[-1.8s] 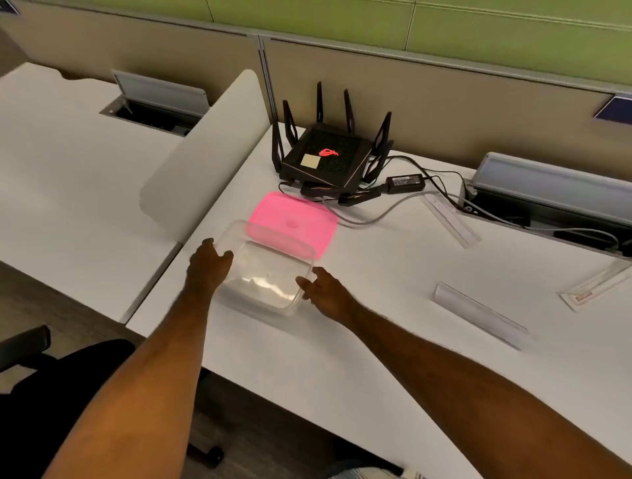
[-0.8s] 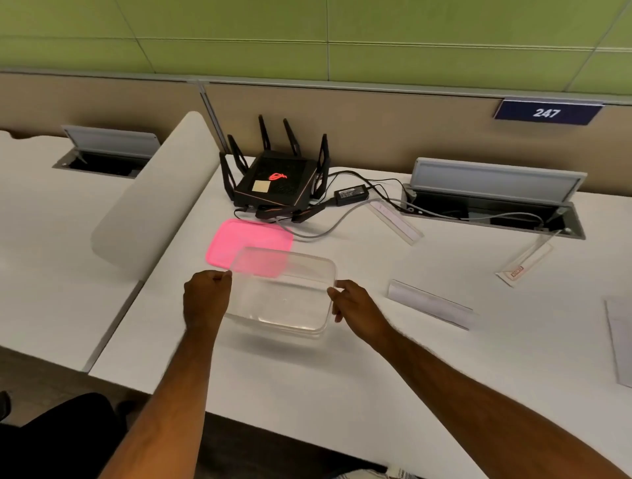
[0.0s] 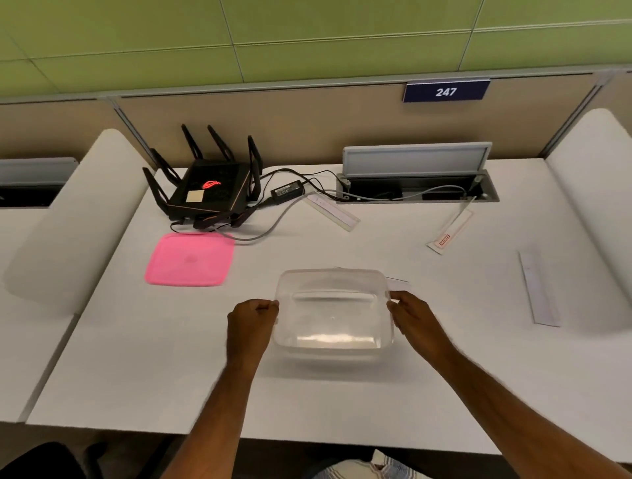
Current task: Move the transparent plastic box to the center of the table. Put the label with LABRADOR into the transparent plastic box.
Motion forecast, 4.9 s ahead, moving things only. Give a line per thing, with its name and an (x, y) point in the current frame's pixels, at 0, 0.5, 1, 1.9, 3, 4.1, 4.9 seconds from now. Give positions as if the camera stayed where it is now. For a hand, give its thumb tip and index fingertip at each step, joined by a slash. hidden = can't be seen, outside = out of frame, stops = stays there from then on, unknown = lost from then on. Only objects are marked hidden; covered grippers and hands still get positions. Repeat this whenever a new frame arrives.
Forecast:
transparent plastic box: (334, 310) (370, 329) (377, 339) stops
LABRADOR label in clear holder: (332, 211) (332, 211) (332, 211) (332, 211) (332, 211) (330, 212) (348, 214)
left hand: (275, 304)/(279, 315) (315, 318)/(318, 325) (322, 324)/(326, 332) (316, 282)/(315, 289) (306, 200)/(294, 190) (309, 197)/(305, 188) (314, 211)/(310, 195)
right hand: (391, 304)/(382, 299) (433, 325)/(423, 318) (440, 334)/(431, 326) (431, 295)/(435, 297) (354, 218)/(360, 216) (354, 218)/(355, 223) (384, 207)/(383, 218)

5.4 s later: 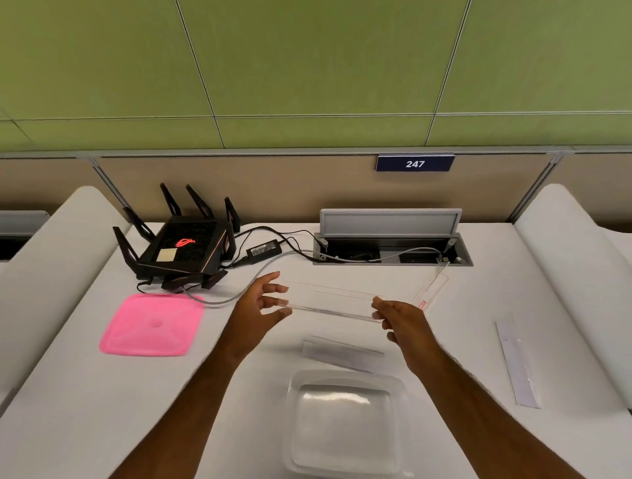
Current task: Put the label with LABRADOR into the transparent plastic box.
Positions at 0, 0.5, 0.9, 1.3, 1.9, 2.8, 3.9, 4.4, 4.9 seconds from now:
LABRADOR label in clear holder: (331, 301) (345, 330) (348, 343) (349, 348) (351, 362) (350, 369) (348, 416) stops
left hand: (290, 310)/(280, 274) (298, 339)/(271, 296) (297, 349)/(277, 316) (298, 347)/(286, 325) (296, 347)/(292, 338) (296, 353)/(291, 345) (302, 409)/(301, 398) (307, 403)/(304, 392) (309, 404)/(306, 398)
right hand: (377, 297)/(372, 307) (405, 323)/(393, 328) (410, 347)/(401, 341) (407, 342)/(403, 344) (411, 351)/(406, 355) (410, 369)/(412, 348) (399, 418)/(399, 407) (393, 415)/(396, 407) (405, 421)/(405, 421)

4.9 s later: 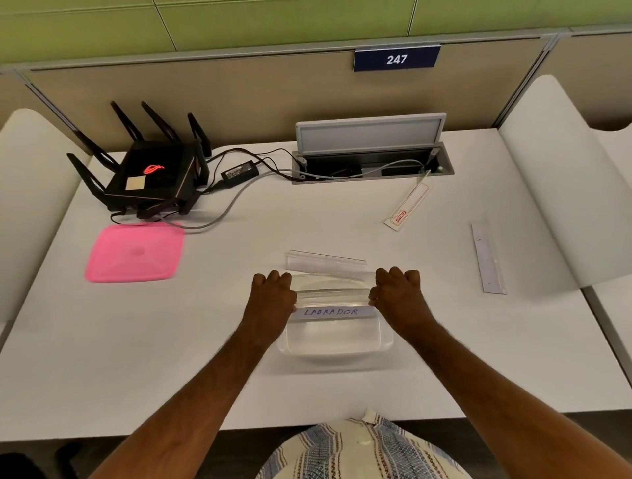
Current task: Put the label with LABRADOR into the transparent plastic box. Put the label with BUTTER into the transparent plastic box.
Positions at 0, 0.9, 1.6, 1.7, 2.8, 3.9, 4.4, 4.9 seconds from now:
BUTTER label in clear holder: (326, 265) (326, 265) (326, 265) (326, 265) (326, 262) (332, 224) (328, 244) (326, 260)
left hand: (295, 306)/(292, 302) (278, 322)/(281, 319) (297, 284)/(294, 286) (289, 267)/(287, 264) (288, 266)/(286, 265) (283, 229)/(280, 218) (276, 240)/(272, 232) (272, 247)/(270, 243)
right hand: (383, 311)/(382, 311) (396, 317)/(389, 312) (362, 285)/(370, 291) (369, 268)/(374, 275) (364, 278)/(365, 276) (379, 228)/(385, 225) (379, 234)/(380, 238) (379, 250)/(379, 241)

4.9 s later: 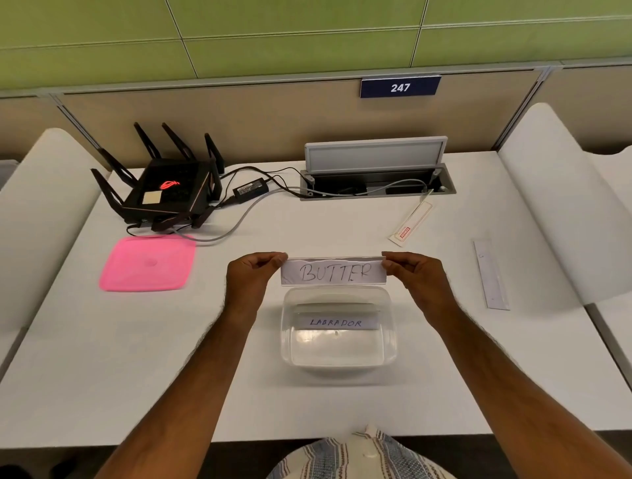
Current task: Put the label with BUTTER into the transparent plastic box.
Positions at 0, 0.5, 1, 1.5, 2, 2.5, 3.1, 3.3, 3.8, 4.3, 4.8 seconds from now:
BUTTER label in clear holder: (334, 272) (333, 285) (334, 285) (336, 291) (336, 299) (340, 321) (340, 336) (339, 337) (340, 340) (340, 346) (340, 346)
left hand: (283, 258)/(280, 254) (285, 268)/(282, 265) (284, 272)/(281, 269) (284, 277)/(284, 272) (282, 288)/(282, 282) (291, 305)/(293, 305) (300, 332)/(294, 325) stops
right hand: (385, 263)/(385, 254) (382, 277)/(380, 266) (387, 280)/(385, 264) (391, 285)/(390, 269) (391, 291)/(390, 289) (388, 318)/(388, 309) (382, 327)/(382, 319) (382, 326)/(379, 319) (382, 333)/(382, 327) (399, 358)/(397, 348) (398, 346)/(393, 341)

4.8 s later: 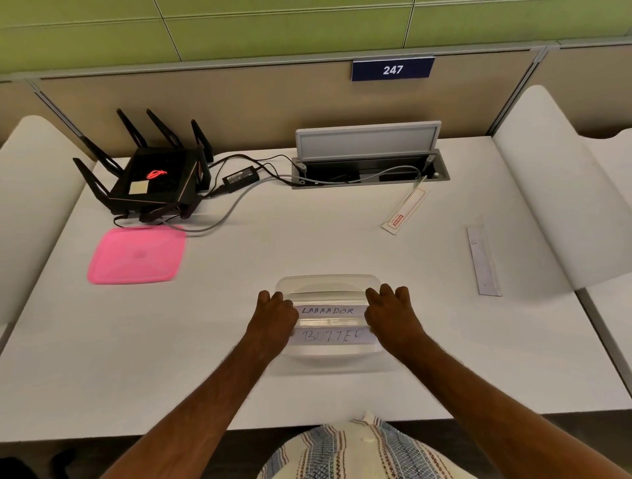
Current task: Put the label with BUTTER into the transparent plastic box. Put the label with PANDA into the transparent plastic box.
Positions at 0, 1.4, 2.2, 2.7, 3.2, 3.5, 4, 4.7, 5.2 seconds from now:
PANDA label in clear holder: (404, 209) (404, 209) (408, 199) (391, 200) (357, 214) (357, 221) (348, 249) (328, 275) (326, 272)
left hand: (288, 323)/(288, 317) (359, 233)/(356, 219) (379, 239)/(376, 221) (372, 213)/(365, 204) (319, 195)/(320, 184) (310, 198)/(316, 193) (294, 235)/(298, 234) (274, 268)/(278, 266) (269, 268)/(272, 265)
right hand: (389, 334)/(385, 329) (389, 234)/(395, 235) (389, 212)/(393, 224) (404, 211)/(404, 218) (401, 218)/(393, 225) (405, 222)/(395, 235) (403, 229)/(401, 254) (378, 270)/(371, 260) (380, 272)/(377, 262)

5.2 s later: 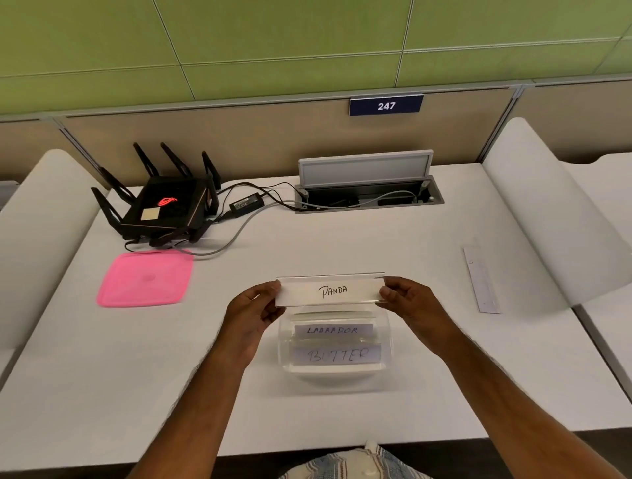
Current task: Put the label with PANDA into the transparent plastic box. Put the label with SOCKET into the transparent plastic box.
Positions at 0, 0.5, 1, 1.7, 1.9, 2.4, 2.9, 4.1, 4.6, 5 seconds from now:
PANDA label in clear holder: (331, 290) (330, 293) (332, 311) (336, 345) (335, 350) (335, 355) (337, 357) (366, 362) stops
left hand: (277, 286)/(280, 284) (280, 292)/(285, 281) (283, 311)/(287, 300) (293, 346)/(293, 332) (294, 351)/(293, 337) (284, 343)/(292, 328) (288, 342)/(293, 339) (413, 295)/(410, 265) (439, 290)/(437, 265) (437, 288)/(433, 265)
right hand: (382, 288)/(379, 280) (380, 289)/(374, 283) (377, 308)/(374, 297) (378, 345)/(377, 327) (377, 349)/(374, 333) (378, 344)/(372, 341) (377, 345)/(372, 339) (452, 294)/(467, 279) (480, 296)/(494, 284) (497, 294)/(494, 292)

